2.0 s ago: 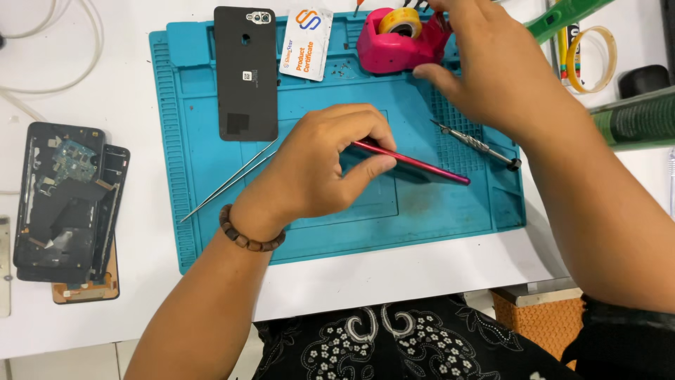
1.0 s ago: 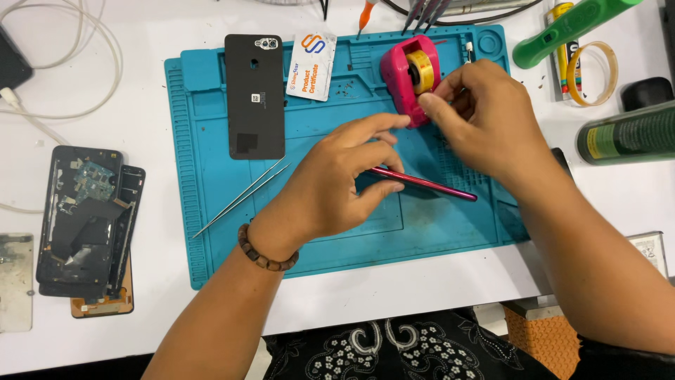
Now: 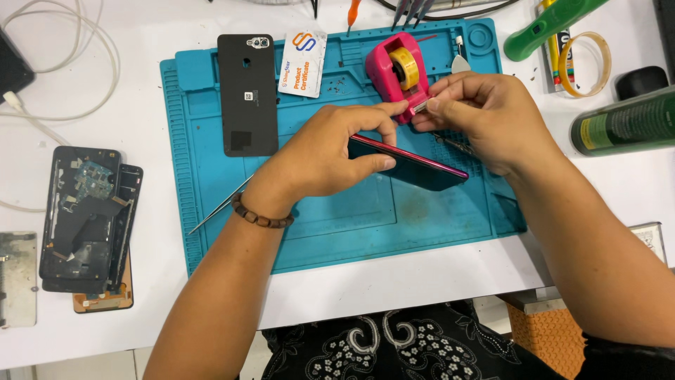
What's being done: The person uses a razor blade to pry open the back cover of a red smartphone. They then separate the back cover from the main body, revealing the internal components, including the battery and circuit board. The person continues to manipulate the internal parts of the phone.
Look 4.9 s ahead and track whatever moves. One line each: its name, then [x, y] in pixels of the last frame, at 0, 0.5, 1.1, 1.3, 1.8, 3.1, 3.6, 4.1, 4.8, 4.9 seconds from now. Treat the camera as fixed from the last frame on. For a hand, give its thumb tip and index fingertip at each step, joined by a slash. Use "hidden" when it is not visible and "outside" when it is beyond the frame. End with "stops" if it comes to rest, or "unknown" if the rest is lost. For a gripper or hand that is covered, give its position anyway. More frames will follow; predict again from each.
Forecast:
red smartphone: [406, 161] [407, 162] [406, 163] [406, 164] [407, 167] [403, 168] [404, 166] [405, 168] [401, 170] [398, 173]
left hand: [392, 166]/[387, 156] [392, 165]/[386, 157] [392, 166]/[388, 160] [391, 167]/[386, 161] [390, 171]/[388, 162] [388, 174]/[384, 167] [388, 173]/[384, 164] [389, 173]/[383, 165] [372, 173]/[373, 161] [374, 176]/[372, 160]
right hand: [429, 104]/[428, 110] [430, 110]/[430, 114] [421, 108]/[428, 114] [421, 106]/[429, 116] [424, 115]/[431, 119] [424, 105]/[424, 113] [426, 110]/[430, 114] [422, 114]/[425, 116] [439, 121]/[442, 126] [421, 149]/[423, 160]

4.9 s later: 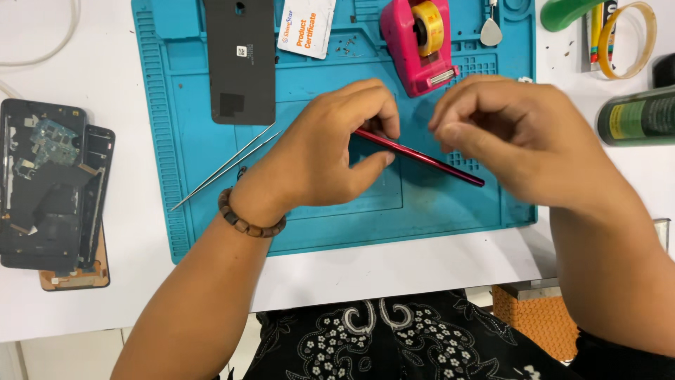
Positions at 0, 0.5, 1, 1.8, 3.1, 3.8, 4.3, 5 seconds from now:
red smartphone: [416, 156] [397, 146] [392, 146] [394, 144] [406, 132] [418, 107] [441, 144] [414, 132]
left hand: [387, 157]/[388, 140] [396, 155]/[384, 141] [389, 156]/[382, 143] [393, 150]/[381, 146] [423, 136]/[425, 76] [394, 119]/[401, 63] [433, 162]/[420, 156] [437, 142]/[429, 62]
right hand: [443, 129]/[444, 143] [412, 137]/[415, 149] [406, 138]/[413, 148] [405, 136]/[414, 149] [429, 148]/[426, 128] [466, 166]/[478, 77] [491, 103]/[484, 44] [443, 65]/[445, 67]

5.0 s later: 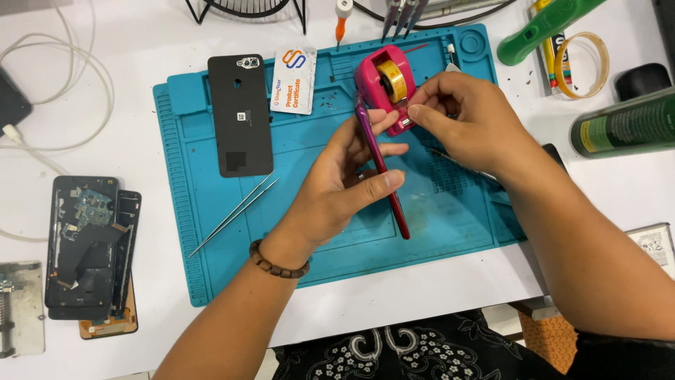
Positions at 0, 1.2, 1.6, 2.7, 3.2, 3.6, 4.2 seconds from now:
red smartphone: [383, 171] [386, 168] [383, 171] [370, 171] [368, 171] [359, 158] [353, 148]
left hand: [399, 178]/[390, 112] [402, 177]/[391, 111] [399, 177]/[385, 111] [390, 189]/[372, 107] [387, 189]/[369, 108] [380, 169]/[356, 105] [381, 160]/[351, 106]
right hand: [409, 109]/[412, 110] [410, 115]/[425, 133] [412, 128]/[420, 134] [408, 144]/[405, 146] [408, 136]/[408, 133] [413, 144]/[418, 154] [395, 180]/[403, 191]

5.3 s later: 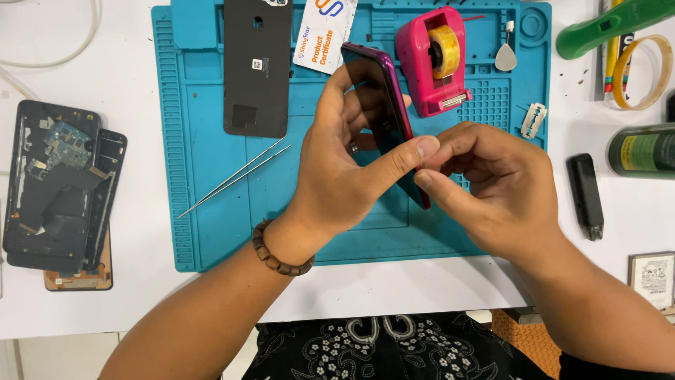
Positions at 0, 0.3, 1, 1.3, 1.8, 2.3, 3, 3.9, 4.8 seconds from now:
red smartphone: [388, 125] [394, 127] [373, 118] [378, 125] [440, 111] [463, 77] [451, 155] [445, 176] [433, 167]
SIM ejector pin with white cap: [509, 31] [509, 31] [509, 31] [509, 31] [509, 31] [509, 31] [509, 31] hidden [499, 110]
left hand: [428, 143]/[390, 74] [426, 147]/[386, 59] [386, 150]/[372, 38] [393, 161]/[370, 42] [379, 120]/[374, 100] [434, 161]/[406, 143] [473, 208]/[422, 103] [465, 202]/[442, 77] [457, 193]/[432, 75]
right hand: [421, 171]/[429, 167] [423, 170]/[423, 164] [422, 221]/[409, 171] [414, 211]/[427, 180] [495, 122]/[488, 96] [508, 125]/[469, 63] [472, 155]/[421, 102] [508, 42]/[519, 7] [486, 112]/[521, 106]

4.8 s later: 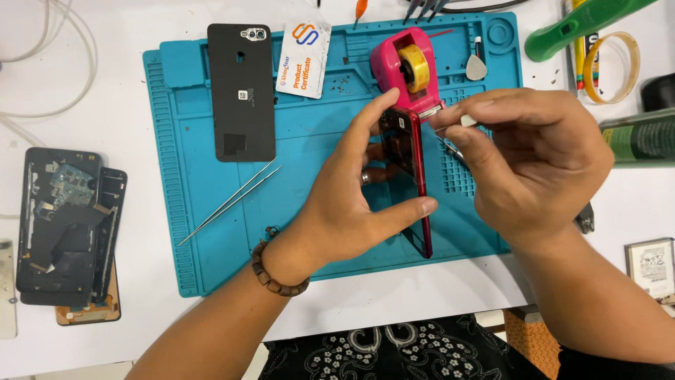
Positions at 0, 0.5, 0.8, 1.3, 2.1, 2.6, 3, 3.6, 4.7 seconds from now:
red smartphone: [409, 179] [409, 182] [406, 181] [399, 178] [410, 187] [384, 163] [419, 113] [406, 120] [402, 121]
SIM ejector pin with white cap: [462, 122] [449, 127] [434, 143] [519, 118] [480, 45] stops
left hand: [433, 202]/[400, 94] [433, 204]/[398, 97] [431, 206]/[393, 100] [428, 199]/[389, 97] [433, 209]/[401, 99] [406, 206]/[352, 68] [364, 155]/[313, 52] [343, 128]/[318, 81] [341, 123]/[342, 129]
right hand: [452, 124]/[482, 117] [440, 127]/[466, 120] [431, 136]/[441, 150] [504, 100]/[525, 100] [493, 42]/[483, 30] [436, 249]/[410, 94] [405, 184]/[444, 77] [392, 173]/[442, 79] [386, 169]/[439, 90]

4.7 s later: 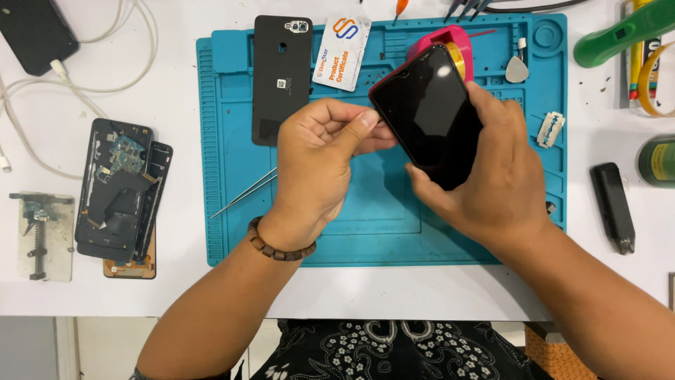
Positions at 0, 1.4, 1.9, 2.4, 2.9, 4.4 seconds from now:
red smartphone: [435, 118] [497, 84] [490, 99] [436, 137] stops
SIM card tray: [380, 119] [384, 106] [384, 111] hidden hidden hidden
left hand: [373, 115]/[374, 121] [375, 104]/[379, 112] [373, 106]/[373, 107] [389, 129]/[398, 74] [390, 129]/[395, 74] [388, 127]/[391, 71]
right hand: [414, 165]/[475, 89] [467, 145]/[537, 58] [464, 154]/[513, 67] [428, 194]/[444, 104] [423, 191]/[454, 99] [423, 198]/[455, 99]

